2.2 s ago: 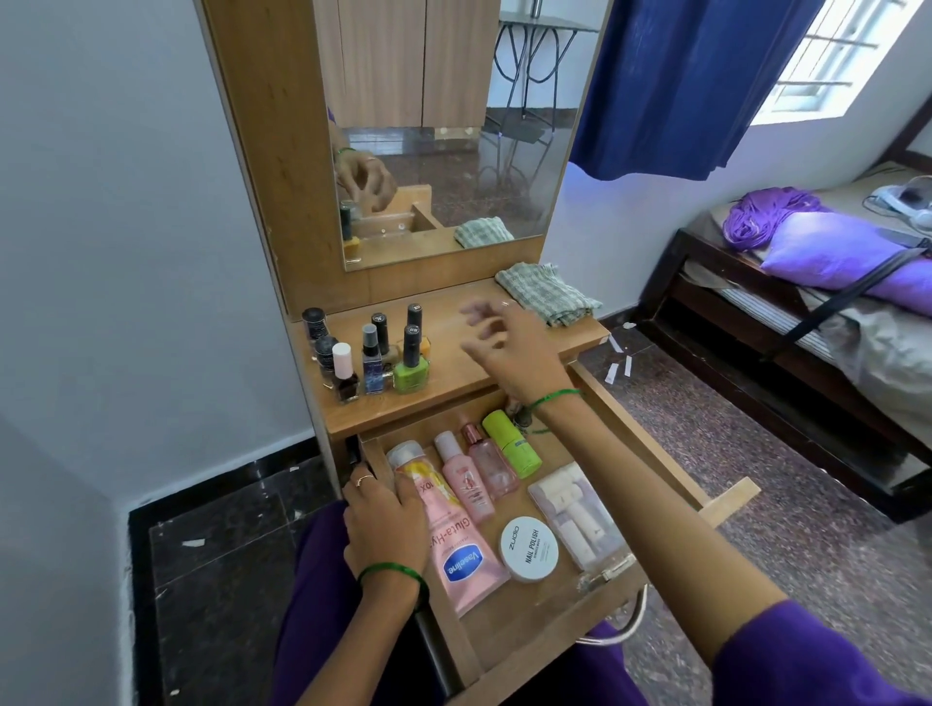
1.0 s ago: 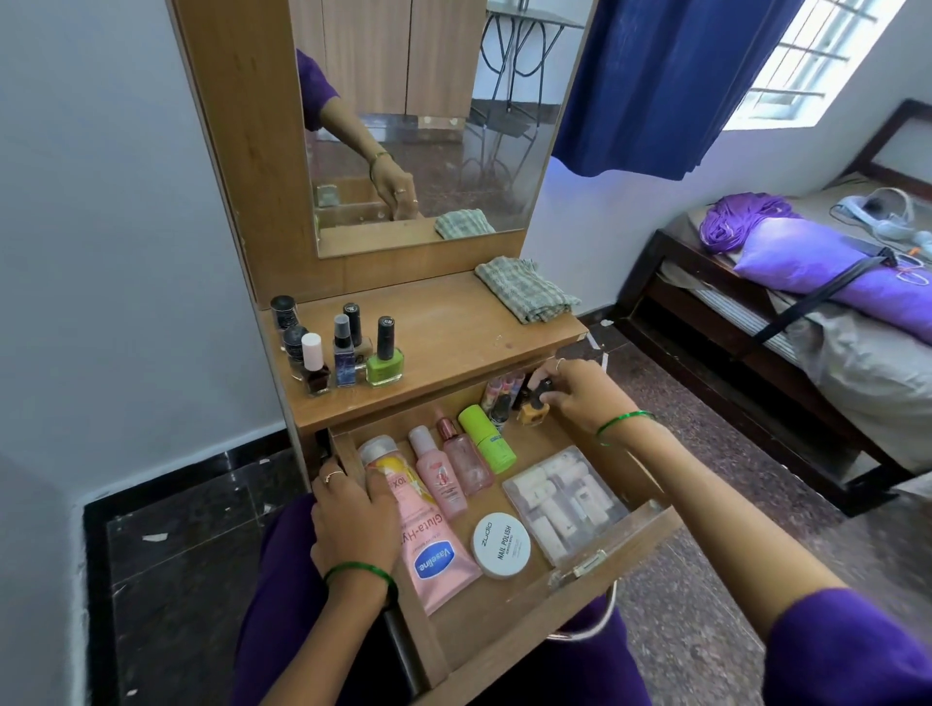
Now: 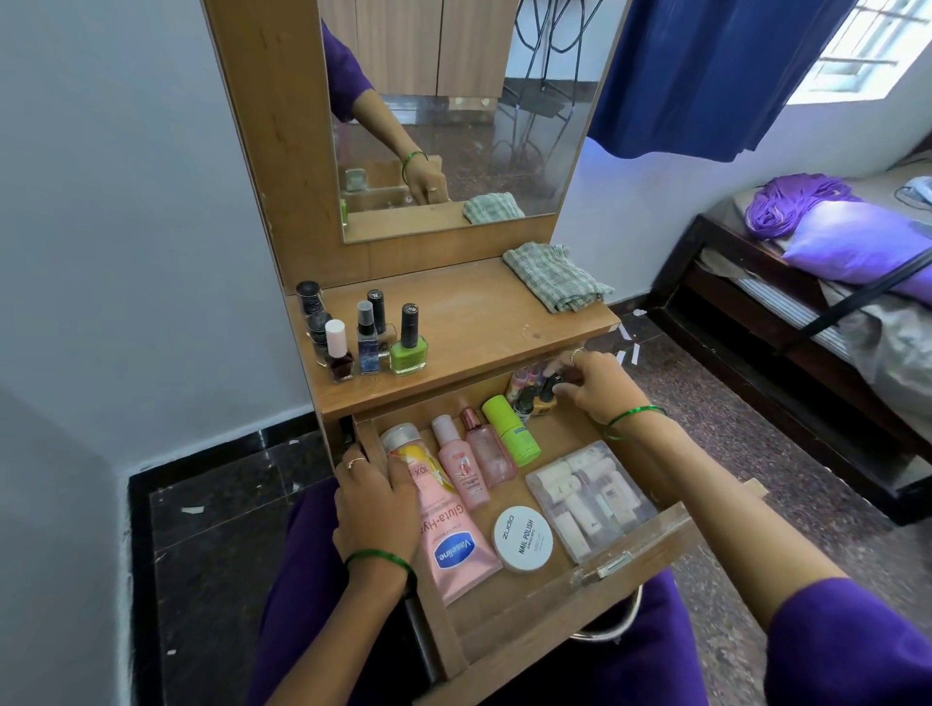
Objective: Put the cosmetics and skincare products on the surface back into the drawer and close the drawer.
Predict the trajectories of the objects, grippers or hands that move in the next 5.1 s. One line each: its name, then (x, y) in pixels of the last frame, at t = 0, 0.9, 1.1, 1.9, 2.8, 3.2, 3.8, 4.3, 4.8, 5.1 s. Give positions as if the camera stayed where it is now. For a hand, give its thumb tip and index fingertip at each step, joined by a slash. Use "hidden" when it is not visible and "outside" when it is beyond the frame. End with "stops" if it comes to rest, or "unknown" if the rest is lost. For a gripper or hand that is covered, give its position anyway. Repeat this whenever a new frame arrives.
green nail polish bottle with black cap: (409, 345) (414, 349) (471, 360) (576, 390) (570, 388) stops
square beige nail polish bottle with black cap: (380, 322) (380, 322) (380, 322) (380, 322) (380, 322) (380, 322) (380, 322) (382, 322) (535, 318) (602, 398)
right hand: (556, 387)/(549, 376) (416, 319)/(420, 315) (485, 326)/(486, 324) (590, 373)/(584, 368) (603, 382)/(573, 377) (608, 384)/(575, 369) (513, 324)/(476, 289) (387, 307)/(357, 292) (555, 309)/(545, 293) (612, 388)/(605, 377)

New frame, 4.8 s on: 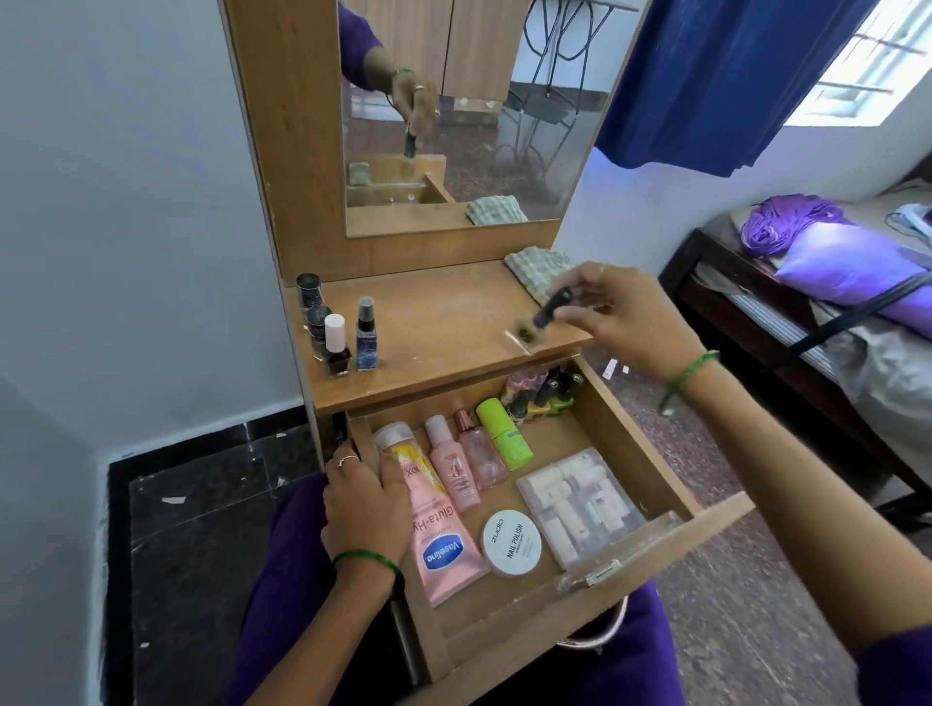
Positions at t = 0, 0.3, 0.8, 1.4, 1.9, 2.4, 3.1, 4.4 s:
square beige nail polish bottle with black cap: (536, 323) (597, 406) (586, 412) stops
slim blue bottle with grey-topped cap: (367, 338) (367, 338) (367, 338) (367, 338) (367, 338) (367, 338) (417, 357) (600, 429)
right hand: (557, 315)/(547, 298) (608, 396)/(602, 385) (601, 405)/(596, 396) (593, 398)/(590, 387) (594, 365)/(594, 370) (439, 330)/(423, 271) (438, 331)/(425, 324) (620, 414)/(605, 414)

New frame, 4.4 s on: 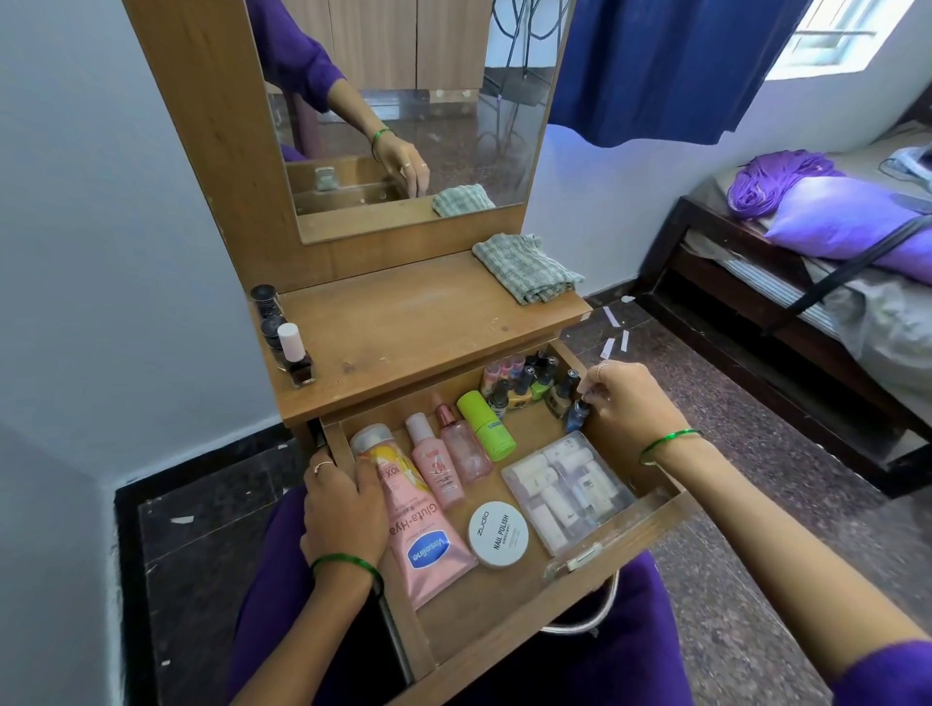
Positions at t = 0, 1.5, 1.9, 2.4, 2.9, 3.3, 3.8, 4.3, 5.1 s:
dark nail polish bottle with white cap: (296, 355) (306, 362) (441, 383) (559, 381) (549, 389) (545, 396) (536, 399) stops
round glass bottle with wide black cap: (277, 342) (277, 342) (277, 342) (277, 342) (277, 342) (277, 342) (277, 342) (278, 345) (393, 367)
left hand: (358, 454)/(348, 464) (361, 451)/(339, 452) stops
right hand: (598, 394)/(584, 396) (289, 346)/(308, 332) (448, 362)/(451, 353) (576, 366)/(568, 357) (568, 378)/(549, 375) (564, 389)/(549, 382) (516, 354)/(511, 355) (269, 352)/(238, 312) (400, 367)/(384, 348)

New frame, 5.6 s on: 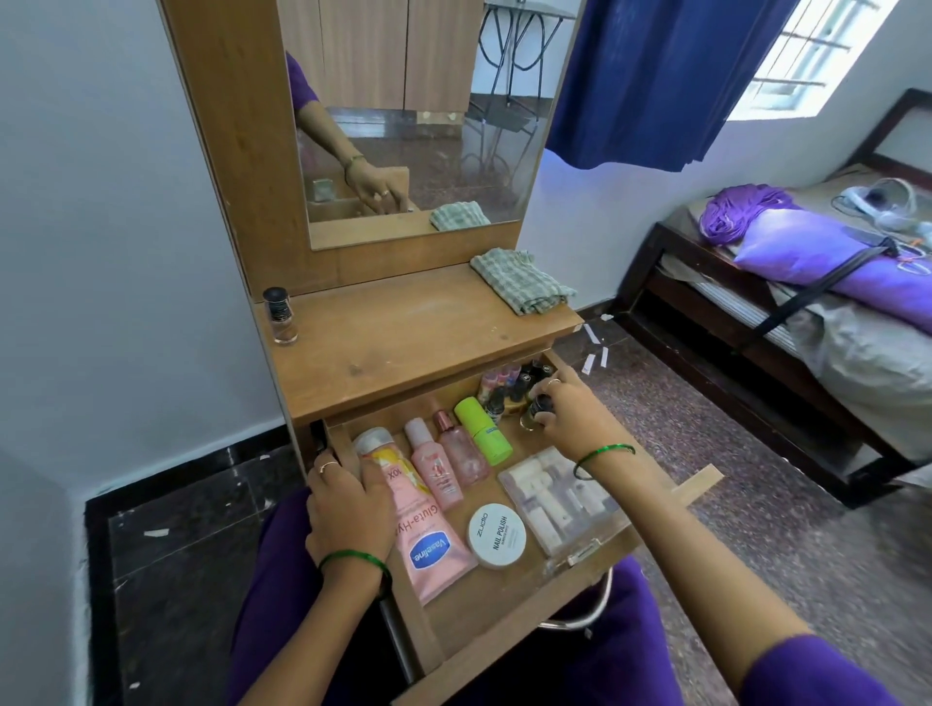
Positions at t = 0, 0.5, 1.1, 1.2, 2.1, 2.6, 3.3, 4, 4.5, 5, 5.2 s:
round glass bottle with wide black cap: (536, 413) (523, 411) (517, 411) (517, 411) (523, 408) (523, 408) (523, 408) (523, 408) (523, 408) (523, 408) hidden
round glass bottle with wide black cap: (281, 316) (281, 316) (281, 316) (281, 316) (273, 313) (474, 387) (547, 424) (574, 440) stops
wooden drawer with metal handle: (492, 502) (492, 502) (492, 502) (492, 502) (492, 502) (492, 502) (492, 502) (492, 502) (494, 502) (474, 459) (457, 428)
left hand: (364, 457)/(339, 456) (362, 456)/(335, 456) (363, 457)/(335, 454) (362, 456)/(335, 456) (365, 450)/(338, 450) (362, 456)/(339, 455) (362, 456)/(337, 458) (371, 458)/(324, 447) (534, 585)/(477, 513) (499, 501)/(450, 424) (478, 482)/(455, 399)
right hand: (544, 416)/(532, 399) (531, 419)/(522, 396) (532, 409)/(523, 383) (525, 408)/(523, 385) (280, 318)/(252, 291) (488, 387)/(473, 375) (545, 428)/(543, 404) (564, 477)/(565, 454) (599, 552)/(595, 500) (547, 483)/(544, 437) (517, 441)/(516, 393)

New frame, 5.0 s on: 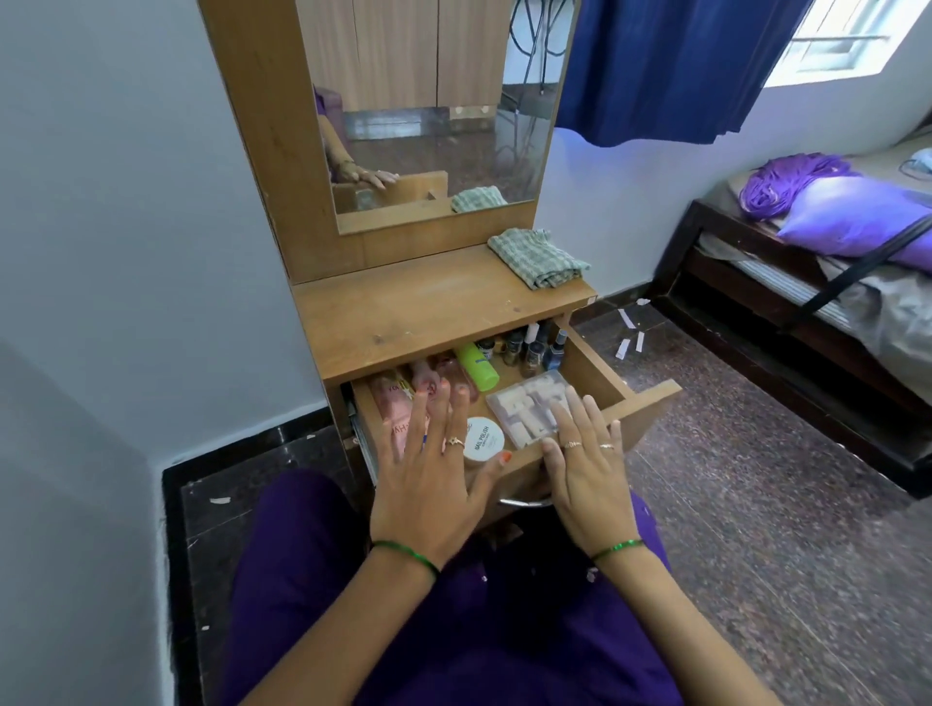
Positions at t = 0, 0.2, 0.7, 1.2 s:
wooden drawer with metal handle: (485, 418) (470, 391) (453, 352) (473, 376)
left hand: (502, 448)/(458, 382) (486, 435)/(465, 361) (447, 390)/(413, 335) (406, 324)/(420, 332)
right hand: (549, 436)/(552, 399) (522, 400)/(526, 360) (447, 410)/(500, 375) (444, 381)/(474, 366)

